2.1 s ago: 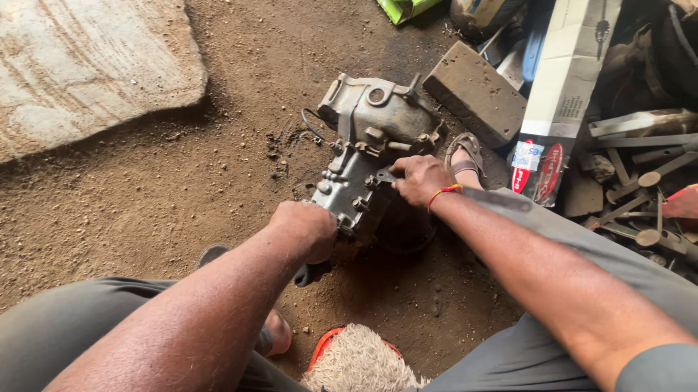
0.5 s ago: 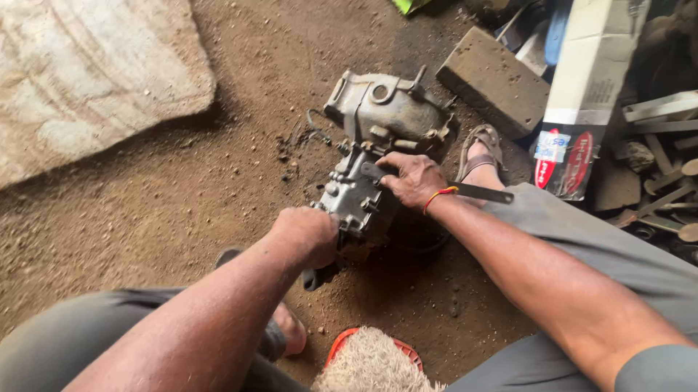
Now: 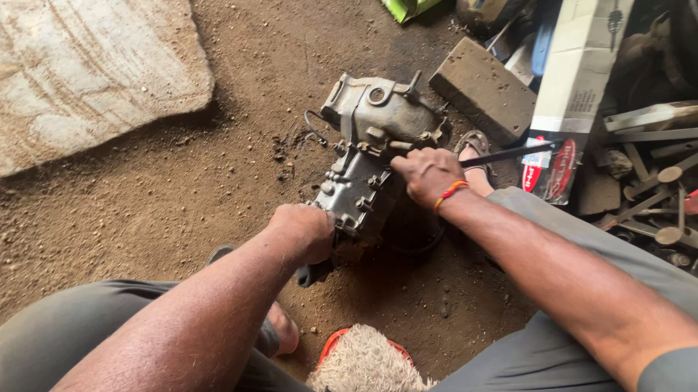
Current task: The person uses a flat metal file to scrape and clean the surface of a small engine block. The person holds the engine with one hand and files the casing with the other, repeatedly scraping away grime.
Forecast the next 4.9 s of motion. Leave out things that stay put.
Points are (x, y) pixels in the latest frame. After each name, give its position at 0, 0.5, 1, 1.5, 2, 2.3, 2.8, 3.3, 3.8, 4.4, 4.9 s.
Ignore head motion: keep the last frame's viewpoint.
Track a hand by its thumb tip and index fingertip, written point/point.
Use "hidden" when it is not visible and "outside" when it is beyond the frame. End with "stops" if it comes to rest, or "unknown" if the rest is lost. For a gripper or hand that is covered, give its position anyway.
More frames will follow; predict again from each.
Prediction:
flat metal file blade: (471, 162) (461, 169) (457, 179) (457, 159) (462, 181) (378, 180) (458, 158) (478, 209) (397, 253) (356, 273) (343, 271)
left hand: (323, 244)/(312, 240) (319, 236)/(317, 231) (325, 231)/(326, 224) (321, 237)/(321, 229) (322, 242)/(319, 234) (319, 241)/(323, 234) (322, 240)/(324, 230) (320, 241)/(321, 230) (327, 232)/(328, 223) (319, 242)/(317, 227) (319, 237)/(315, 226)
right hand: (410, 173)/(402, 170) (404, 177)/(392, 170) (393, 173)/(384, 160) (393, 178)/(390, 180) (400, 176)/(387, 166) (388, 181)/(380, 170) (393, 176)/(389, 175) (393, 180)/(385, 168) (385, 210)/(386, 197) (356, 206)/(352, 214) (361, 199)/(361, 203)

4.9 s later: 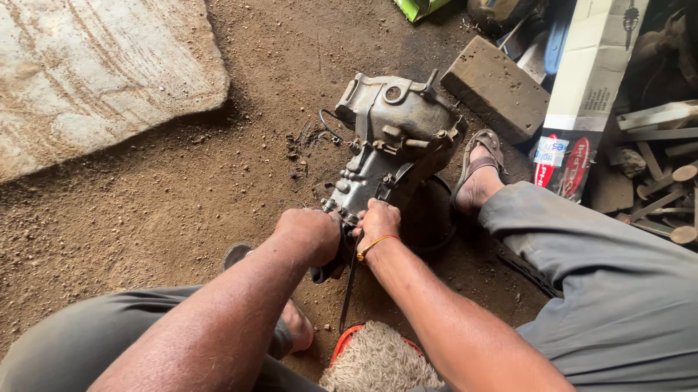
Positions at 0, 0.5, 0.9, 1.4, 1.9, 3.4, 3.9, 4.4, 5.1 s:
flat metal file blade: (352, 272) (337, 268) (357, 259) (326, 254) (356, 266) (441, 203) (462, 202) (486, 168) (463, 179)
small gray engine block: (381, 157) (381, 157) (380, 156) (380, 156) (382, 156) (389, 159) (391, 150) (398, 149) (381, 151)
dark cloth rag: (332, 264) (330, 264) (332, 262) (329, 260) (327, 257) (352, 194) (356, 178) (385, 139) (358, 160)
left hand: (329, 238)/(325, 227) (332, 241)/(324, 230) (322, 242)/(319, 232) (321, 247)/(316, 239) (310, 242)/(311, 239) (355, 170)/(353, 161) (346, 194)/(335, 193) (403, 164)/(400, 156) (364, 184)/(364, 168)
right hand: (371, 200)/(370, 205) (372, 193)/(371, 197) (364, 189)/(363, 193) (364, 184)/(368, 190) (352, 183)/(349, 185) (440, 225)/(431, 200) (455, 218)/(453, 182) (479, 188)/(476, 157) (455, 195)/(457, 162)

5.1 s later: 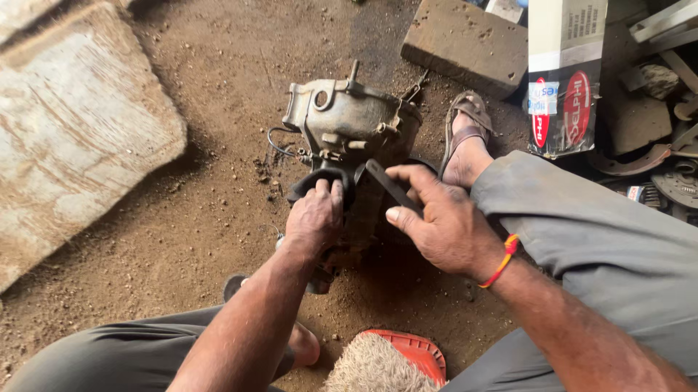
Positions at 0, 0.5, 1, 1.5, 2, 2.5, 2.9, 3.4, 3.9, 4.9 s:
flat metal file blade: (399, 194) (396, 178) (393, 187) (391, 216) (363, 195) (466, 267) (363, 222) (362, 213) (362, 216) (448, 228)
small gray engine block: (345, 164) (340, 167) (349, 168) (339, 188) (342, 191) (345, 189) (346, 172) stops
dark cloth rag: (323, 181) (366, 211) (370, 222) (355, 257) (343, 266) (338, 259) (340, 244) stops
left hand: (334, 203)/(333, 186) (351, 210)/(347, 205) (353, 244)/(355, 238) (346, 279)/(346, 277) (339, 275)/(329, 269) (321, 255)/(302, 252) (322, 238)/(303, 226) (323, 240)/(306, 229) stops
right hand: (392, 214)/(390, 175) (391, 199)/(392, 165) (386, 204)/(383, 162) (397, 233)/(393, 199) (372, 215)/(364, 183) (381, 246)/(374, 230) (372, 228)/(367, 215) (367, 221)/(362, 211) (373, 220)/(370, 211) (379, 210)/(370, 197)

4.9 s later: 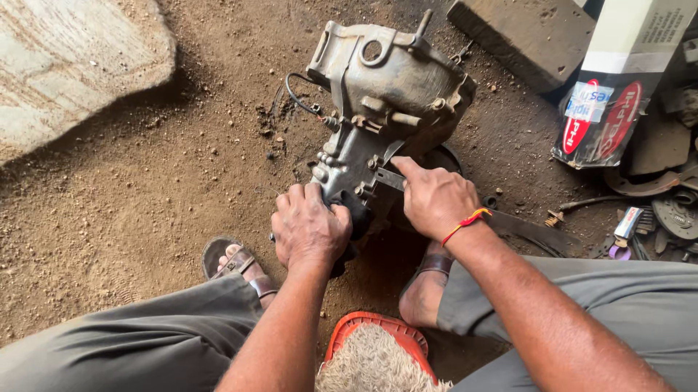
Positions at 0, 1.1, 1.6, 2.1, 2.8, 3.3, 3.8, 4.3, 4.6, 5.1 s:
flat metal file blade: (485, 217) (474, 200) (478, 193) (471, 194) (381, 127) (398, 122) (422, 103) (424, 86) (429, 90) (431, 95)
right hand: (409, 183)/(398, 166) (399, 188)/(387, 178) (398, 186)/(388, 177) (392, 185)/(384, 177) (381, 149)/(378, 108) (383, 141)/(390, 125) (391, 142)/(392, 126) (382, 150)/(384, 132) stops

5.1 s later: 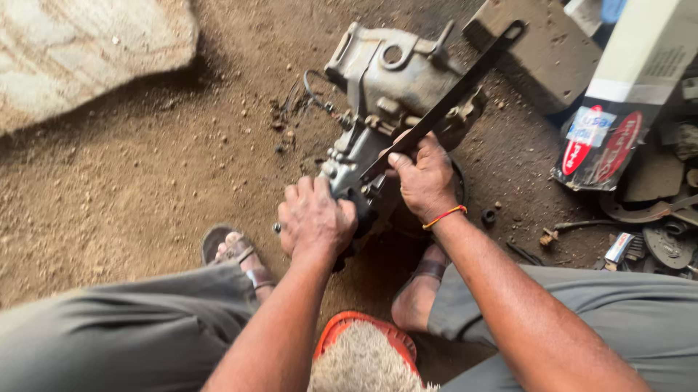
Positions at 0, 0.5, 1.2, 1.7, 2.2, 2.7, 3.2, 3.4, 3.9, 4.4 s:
flat metal file blade: (445, 105) (438, 100) (443, 92) (410, 99) (406, 101) (418, 98) (434, 94) (424, 100) (430, 89) (426, 99)
left hand: (343, 206)/(325, 187) (342, 205)/(325, 186) (342, 205)/(326, 188) (342, 204)/(324, 188) (344, 204)/(327, 187) (342, 202)/(325, 184) (344, 205)/(326, 187) (340, 207)/(330, 181) (348, 207)/(337, 197) (353, 205)/(336, 198)
right hand: (392, 155)/(398, 141) (391, 161)/(393, 145) (390, 162)/(390, 144) (368, 173)/(370, 162) (372, 171)/(371, 153) (386, 164)/(381, 149) (387, 162)/(387, 143) (380, 165)/(380, 152) (385, 157)/(386, 137) (379, 173)/(379, 166)

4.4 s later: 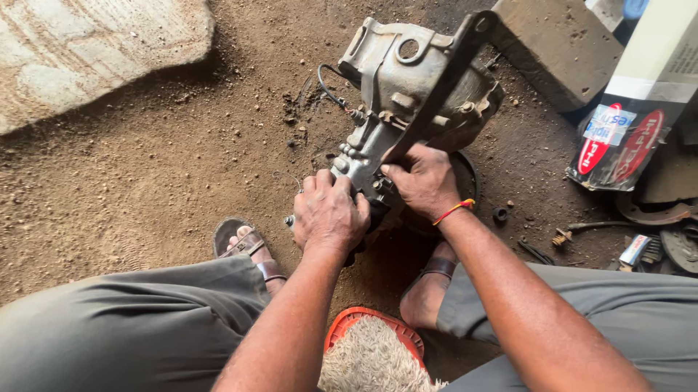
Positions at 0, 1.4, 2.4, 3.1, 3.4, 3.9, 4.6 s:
flat metal file blade: (440, 93) (424, 86) (432, 87) (492, 125) (488, 167) (492, 201) (452, 259)
dark cloth rag: (373, 211) (372, 213) (373, 209) (373, 212) (371, 217) (372, 214) (364, 226)
right hand: (389, 166)/(390, 159) (377, 168)/(377, 160) (384, 162)/(386, 160) (396, 166)/(397, 160) (398, 182)/(395, 174) (394, 185)/(401, 177) (383, 199)/(391, 196)

